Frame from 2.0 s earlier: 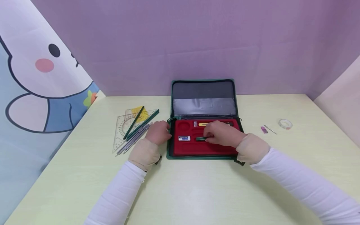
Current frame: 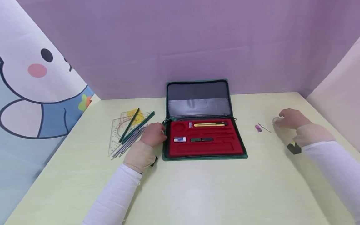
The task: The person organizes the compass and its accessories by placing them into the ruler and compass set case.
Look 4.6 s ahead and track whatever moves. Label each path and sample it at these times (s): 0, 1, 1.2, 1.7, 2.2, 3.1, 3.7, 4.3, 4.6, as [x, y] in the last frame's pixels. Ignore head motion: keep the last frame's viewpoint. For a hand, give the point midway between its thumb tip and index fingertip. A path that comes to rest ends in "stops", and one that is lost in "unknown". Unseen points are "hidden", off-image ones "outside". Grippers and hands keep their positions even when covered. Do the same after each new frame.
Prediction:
small tape roll: [278, 122] [224, 120] [211, 122] [186, 125] [178, 126] stops
right hand: [277, 119] [221, 122] [207, 124] [182, 126] [174, 128] [192, 124] [246, 123] [258, 129] [252, 128]

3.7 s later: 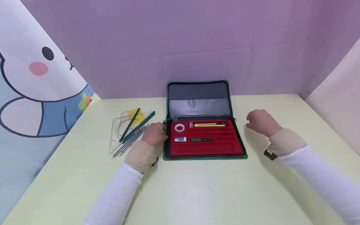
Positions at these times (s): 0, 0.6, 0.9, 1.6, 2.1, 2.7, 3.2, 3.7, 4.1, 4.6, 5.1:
small purple sharpener: [257, 128] [257, 128] [252, 127] [209, 120] [184, 125] [179, 127] stops
thin metal rod: [264, 129] [264, 129] [264, 129] [264, 129] [264, 129] [264, 129] [264, 129] [263, 128] [262, 127] [256, 132] [236, 134]
right hand: [247, 123] [258, 129] [252, 128] [209, 124] [183, 126] [177, 129] [199, 120] [250, 118] [264, 129] [258, 134] [239, 136]

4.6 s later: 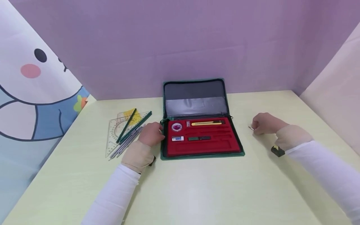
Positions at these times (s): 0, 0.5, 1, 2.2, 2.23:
thin metal rod: [252, 129] [233, 132] [222, 137] stops
right hand: [255, 131] [236, 133] [225, 138] [234, 125] unknown

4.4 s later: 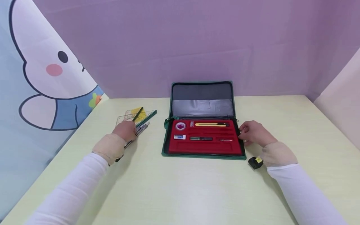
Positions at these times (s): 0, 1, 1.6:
silver metal compass: [137, 134] [144, 130] [185, 126]
left hand: [133, 136] [142, 134] [177, 129]

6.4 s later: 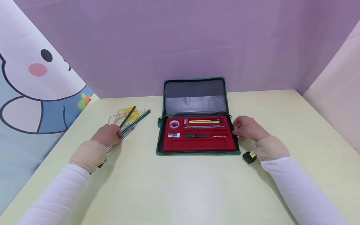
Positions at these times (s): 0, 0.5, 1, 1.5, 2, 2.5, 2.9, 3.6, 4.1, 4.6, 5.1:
silver metal compass: [121, 137] [123, 138] [126, 139] [139, 134] [173, 129] [198, 129] [206, 129] stops
left hand: [119, 139] [122, 141] [126, 143] [139, 137] [170, 133] [193, 134] [200, 133] [203, 133] [203, 132] [202, 131] [190, 127]

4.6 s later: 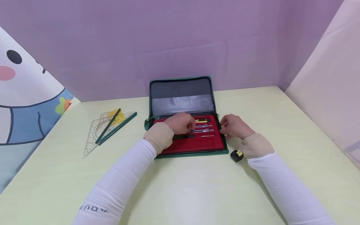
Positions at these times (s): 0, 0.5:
left hand: [191, 132] [178, 128]

